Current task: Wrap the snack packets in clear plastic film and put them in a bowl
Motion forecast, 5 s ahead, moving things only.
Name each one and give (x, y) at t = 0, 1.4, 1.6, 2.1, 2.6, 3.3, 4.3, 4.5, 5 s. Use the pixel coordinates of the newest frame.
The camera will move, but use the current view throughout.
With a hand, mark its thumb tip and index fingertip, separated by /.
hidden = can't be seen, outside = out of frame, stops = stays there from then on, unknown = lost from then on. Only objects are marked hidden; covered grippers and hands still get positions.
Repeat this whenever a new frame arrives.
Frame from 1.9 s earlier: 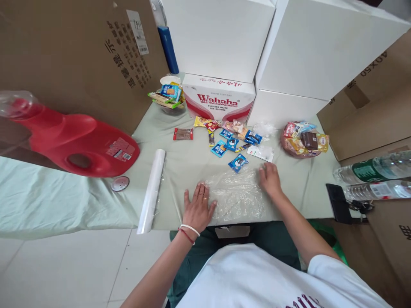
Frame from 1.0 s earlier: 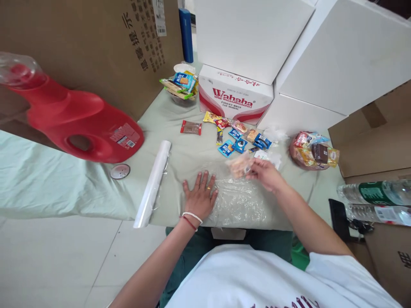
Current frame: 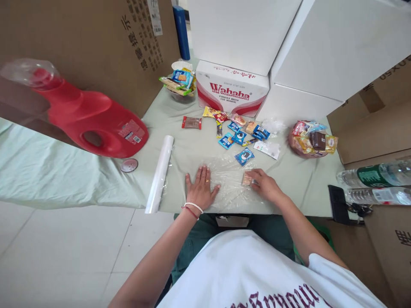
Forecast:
clear plastic film sheet: (230, 187) (230, 187) (230, 187) (230, 187) (230, 187) (228, 187) (231, 173) (229, 170) (225, 175)
pale orange snack packet: (249, 179) (231, 179) (231, 179) hidden hidden hidden hidden hidden hidden
red candy packet: (220, 116) (223, 112) (229, 149) (230, 177) (230, 179) (232, 178) (230, 176) (231, 176) (226, 175)
left hand: (218, 184)/(211, 168) (221, 193)/(211, 170) (221, 192)/(211, 169) (221, 192)/(209, 169) (209, 185)/(209, 172) (204, 202)/(219, 189) (210, 195)/(216, 185) (226, 188)/(234, 176) (220, 187)/(227, 183)
right hand: (253, 184)/(247, 172) (226, 113)/(226, 114) (233, 142)/(232, 146) (233, 183)/(227, 167) (235, 187)/(231, 173) (252, 191)/(247, 193) (240, 155)/(238, 148) (227, 158)/(225, 146) (230, 182)/(219, 179)

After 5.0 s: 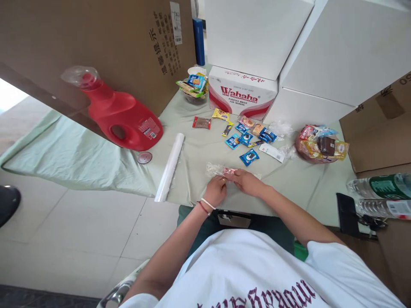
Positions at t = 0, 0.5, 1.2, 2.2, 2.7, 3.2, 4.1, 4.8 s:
clear plastic film sheet: (228, 174) (228, 175) (238, 178) (273, 160) (314, 140) (324, 139) stops
red candy packet: (229, 174) (230, 175) (234, 174) (272, 160) hidden hidden hidden hidden
clear plastic film sheet: (288, 152) (288, 152) (288, 152) (288, 152) (288, 152) (289, 152) (243, 183) (237, 192)
left hand: (223, 185)/(230, 181) (216, 170)/(214, 167) (232, 190)/(240, 178) (207, 186)/(209, 181) (207, 187)/(208, 181) (208, 187)/(208, 182) (227, 174)/(225, 179) (227, 171)/(227, 173)
right hand: (233, 180)/(223, 176) (232, 182)/(223, 179) (253, 178)/(252, 176) (285, 156)/(279, 150) (318, 128)/(315, 129) (293, 157)/(290, 155) (265, 198)/(262, 194) (246, 184)/(247, 188)

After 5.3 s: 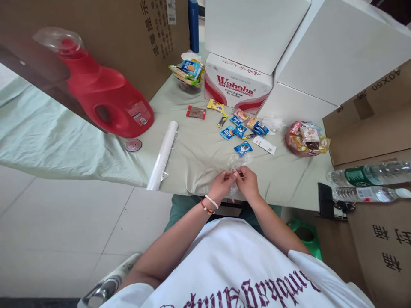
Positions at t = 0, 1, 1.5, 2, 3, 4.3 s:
clear plastic film sheet: (238, 169) (233, 177) (235, 171) (238, 177) (232, 180) (232, 180)
pink snack packet: (241, 114) (241, 114) (241, 114) (241, 114) (241, 112) (229, 173)
left hand: (232, 170)/(229, 176) (223, 164)/(222, 170) (222, 169)/(218, 163) (228, 185)/(224, 165) (223, 185)/(222, 167) (225, 185)/(216, 162)
right hand: (235, 170)/(236, 175) (243, 171)/(243, 171) (255, 170)/(254, 173) (261, 169)/(259, 165) (247, 116)/(244, 114) (227, 178)/(226, 167)

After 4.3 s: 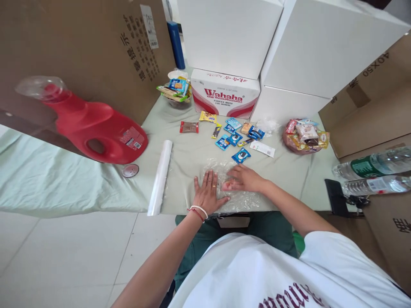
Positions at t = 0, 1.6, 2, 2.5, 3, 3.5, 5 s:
clear plastic film sheet: (236, 192) (236, 192) (236, 192) (236, 192) (236, 192) (236, 192) (226, 179)
light blue snack packet: (223, 143) (223, 143) (222, 144) (230, 184) (226, 187) (232, 183) (234, 179)
left hand: (228, 196)/(216, 174) (224, 192)/(216, 174) (225, 192)/(219, 174) (224, 192)/(219, 174) (219, 190)/(217, 173) (214, 192)/(219, 179) (230, 192)/(235, 182)
right hand: (229, 189)/(226, 177) (226, 153)/(221, 152) (221, 140)/(219, 141) (234, 191)/(226, 183) (227, 196)/(221, 180) (230, 190)/(230, 173) (231, 171)/(228, 172)

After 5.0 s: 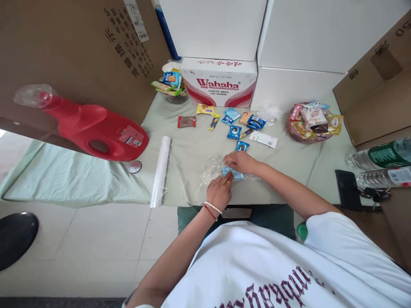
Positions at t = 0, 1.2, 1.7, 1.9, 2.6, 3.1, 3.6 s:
clear plastic film sheet: (225, 173) (235, 172) (231, 172) (221, 170) (245, 166) (339, 111) (326, 118)
pink snack packet: hidden hidden hidden hidden (245, 167) (339, 114) (326, 119)
light blue snack packet: (232, 173) (229, 171) (228, 172) (220, 171) (288, 133) (335, 106) hidden
left hand: (227, 186)/(234, 176) (231, 177)/(234, 175) (232, 189)/(237, 175) (232, 190)/(237, 182) (203, 184)/(206, 182) stops
right hand: (228, 165)/(226, 166) (234, 189)/(228, 189) (241, 166)/(240, 166) (224, 168)/(224, 166) (255, 165)/(250, 161) (337, 101)/(337, 104) (357, 104)/(346, 108)

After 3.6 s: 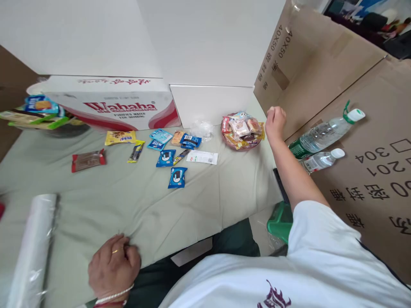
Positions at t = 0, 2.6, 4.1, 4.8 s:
crumpled clear plastic film: (202, 130) (204, 129) (233, 184) (227, 183)
clear plastic bowl: (58, 126) (58, 126) (52, 125) (121, 152)
bunch of assorted snack packets: (40, 112) (40, 112) (33, 112) (116, 138)
left hand: (129, 245)/(129, 240) (130, 248)/(130, 242) (70, 131)/(75, 128) (112, 157)/(109, 158)
right hand: (269, 111)/(264, 115) (208, 128)/(213, 130) (241, 190)/(242, 185) (238, 188)/(237, 186)

